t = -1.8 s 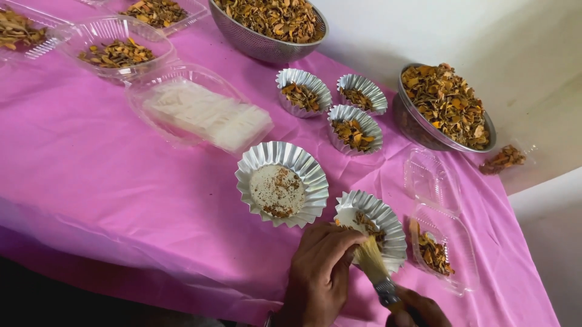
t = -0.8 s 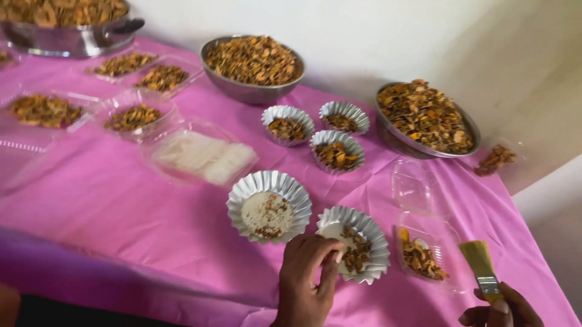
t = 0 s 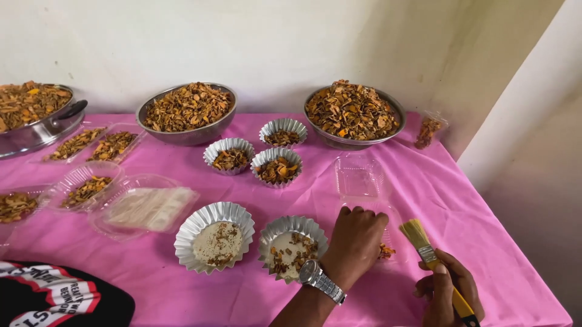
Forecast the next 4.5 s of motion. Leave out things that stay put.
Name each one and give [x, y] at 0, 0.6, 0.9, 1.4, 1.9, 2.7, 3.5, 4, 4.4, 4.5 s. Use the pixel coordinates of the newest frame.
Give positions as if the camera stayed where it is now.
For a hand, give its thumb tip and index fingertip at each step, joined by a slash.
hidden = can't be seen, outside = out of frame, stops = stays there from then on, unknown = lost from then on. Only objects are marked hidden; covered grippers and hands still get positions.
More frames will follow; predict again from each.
yellow and black paintbrush: [435, 265] [437, 267] [436, 268] [436, 268] [429, 267] hidden hidden [434, 270] [454, 277] [453, 279]
left hand: [365, 232]/[375, 237] [308, 232]/[302, 236] [295, 259]/[304, 254] [301, 254]/[299, 259] [307, 247]/[304, 247] [296, 245]/[299, 232] [298, 232]/[300, 216] [352, 235]/[371, 224] [378, 244]/[369, 236] [338, 226]/[343, 227]

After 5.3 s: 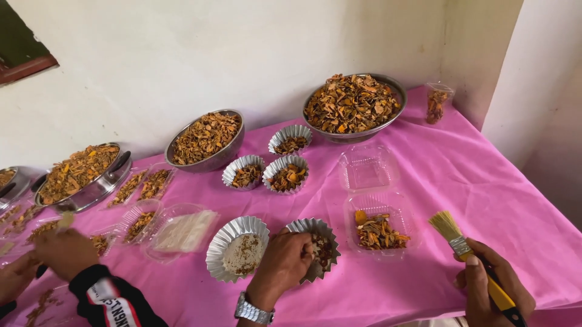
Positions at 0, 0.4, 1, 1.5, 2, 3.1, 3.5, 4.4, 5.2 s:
yellow and black paintbrush: [467, 255] [449, 256] [350, 279] [448, 253] [448, 254] [444, 253] [373, 269] [348, 275] [367, 270]
small dried turmeric slice: hidden [307, 245] [318, 239] [381, 221] hidden hidden hidden hidden hidden
left hand: [307, 257]/[308, 260] [303, 249]/[302, 251] [320, 242]/[320, 245] [377, 224]/[367, 227] [322, 257]/[321, 248] [304, 248]/[306, 247] [308, 239]/[309, 241] [307, 241]/[304, 239] [312, 235]/[312, 233]
right hand: [476, 255]/[473, 240] [457, 262]/[452, 243] [357, 284]/[350, 269] [457, 255]/[453, 240] [456, 257]/[452, 241] [450, 258]/[449, 241] [379, 275]/[374, 258] [349, 283]/[342, 268] [370, 277]/[365, 261]

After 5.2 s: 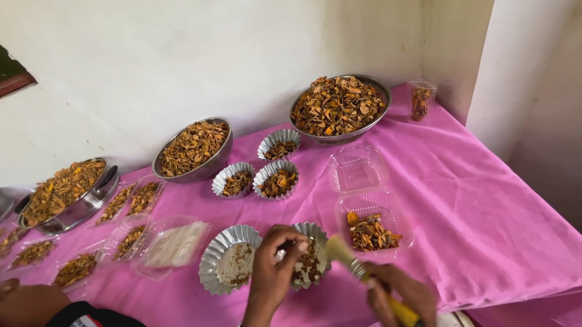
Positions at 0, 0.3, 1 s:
yellow and black paintbrush: [365, 276] [428, 252] [429, 257]
small dried turmeric slice: [306, 243] [366, 228] hidden
left hand: [307, 243]/[307, 241] [368, 228]/[362, 233] [304, 248]/[302, 245]
right hand: [368, 283]/[362, 268] [436, 254]/[431, 239] [437, 258]/[431, 242]

